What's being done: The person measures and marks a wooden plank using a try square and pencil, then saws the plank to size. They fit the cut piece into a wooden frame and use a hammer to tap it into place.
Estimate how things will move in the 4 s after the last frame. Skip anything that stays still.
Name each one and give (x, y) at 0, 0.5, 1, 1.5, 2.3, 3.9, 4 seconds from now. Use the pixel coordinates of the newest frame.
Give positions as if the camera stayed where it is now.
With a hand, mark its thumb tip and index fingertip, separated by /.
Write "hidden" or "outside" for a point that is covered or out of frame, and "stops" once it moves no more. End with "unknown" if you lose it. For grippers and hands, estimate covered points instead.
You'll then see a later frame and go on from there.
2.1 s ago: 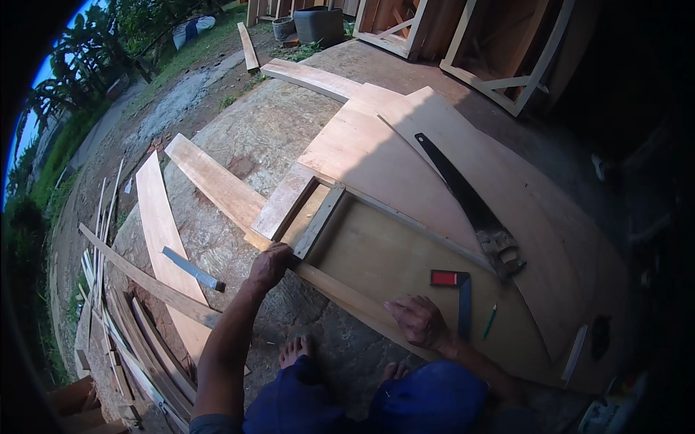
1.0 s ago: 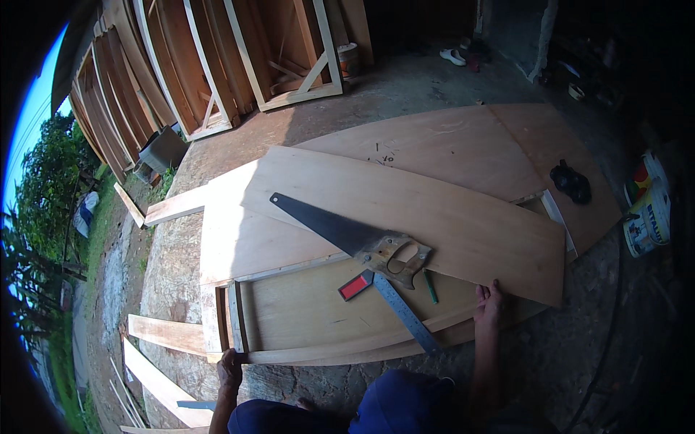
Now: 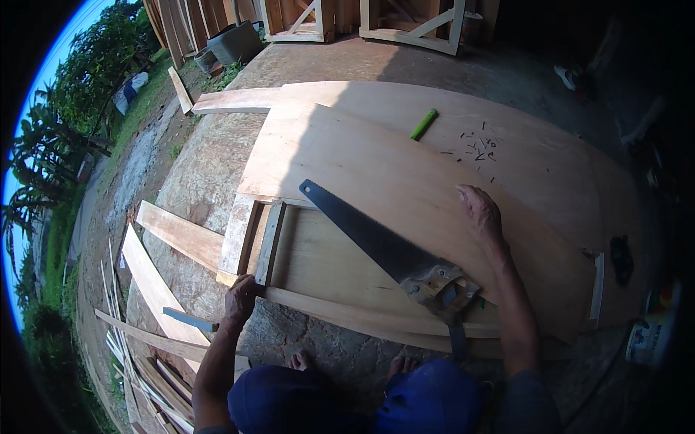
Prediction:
green-handled hammer: (425, 124) (435, 130) (462, 106) (309, 316) (296, 317) (295, 298) (294, 296)
left hand: (254, 286)/(254, 285) (260, 292)/(261, 285) (261, 287)/(262, 281) (264, 281)/(264, 278) (267, 279)/(268, 279) (273, 278)/(275, 278) (273, 278)/(276, 279)
right hand: (467, 200)/(463, 190) (437, 138)/(424, 131) (469, 120)/(473, 114) (336, 315)/(306, 316) (317, 313)/(286, 309) (313, 307)/(287, 291) (309, 309)/(284, 290)

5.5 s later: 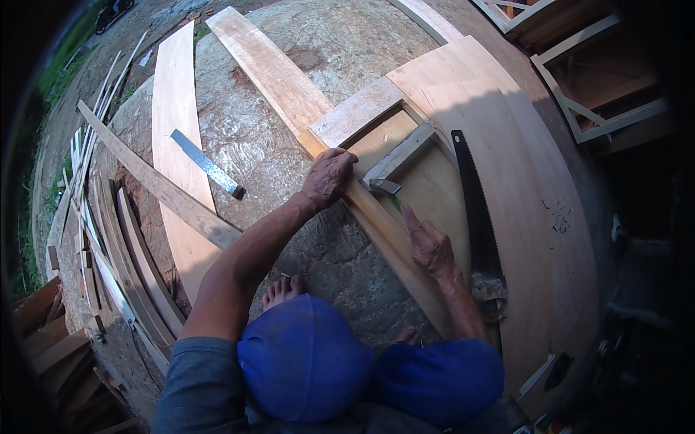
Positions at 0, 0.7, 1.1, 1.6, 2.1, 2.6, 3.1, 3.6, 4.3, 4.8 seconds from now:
green-handled hammer: (395, 200) (419, 217) (398, 189) (390, 192) (388, 183) (425, 173) (443, 128) (443, 125) (454, 129) (434, 113)
short wooden crosspiece: (400, 155) (400, 155) (400, 155) (400, 155) (400, 155) (413, 149) (410, 149) (408, 146) (412, 148) (403, 143)
left hand: (346, 172)/(354, 160) (345, 167)/(350, 159) (344, 167)/(351, 157) (350, 167)/(355, 157) (345, 170)/(352, 157) (396, 168)/(388, 150) (388, 173)/(384, 158) (386, 170)/(380, 152) (391, 173)/(384, 156) (384, 167)/(373, 157)
right hand: (418, 231)/(406, 204) (415, 228)/(406, 203) (411, 223)/(406, 192) (407, 224)/(400, 194) (402, 222)/(399, 191) (426, 208)/(440, 176) (448, 164)/(454, 138) (449, 158)/(456, 129) (459, 160)/(478, 132) (447, 152)/(449, 121)

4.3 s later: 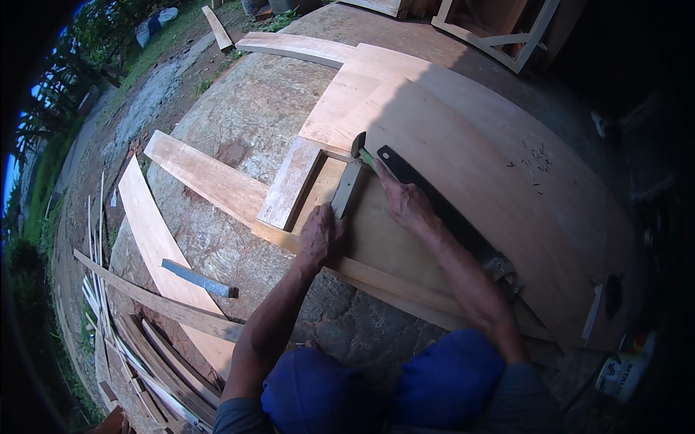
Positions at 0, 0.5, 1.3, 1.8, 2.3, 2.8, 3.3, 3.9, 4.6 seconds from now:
green-handled hammer: (367, 156) (347, 150) (362, 125) (368, 158) (342, 242) (336, 246) (339, 246) (360, 224) (369, 159)
short wooden crosspiece: (343, 193) (333, 194) (337, 196) (344, 194) (335, 206) (335, 206) (335, 206) (335, 206) (341, 197)
left hand: (344, 220)/(331, 209) (335, 219)/(323, 214) (342, 220)/(328, 215) (348, 214)/(333, 210) (287, 229)/(282, 216) (288, 224)/(284, 212) (286, 225)/(282, 213) (311, 222)/(304, 209) (338, 232)/(326, 216)
right hand: (389, 179)/(389, 145) (377, 177)/(364, 148) (381, 167)/(378, 133) (393, 181)/(384, 154) (381, 266)/(358, 244) (376, 268)/(352, 248) (379, 267)/(352, 247) (378, 255)/(375, 223) (387, 198)/(385, 165)

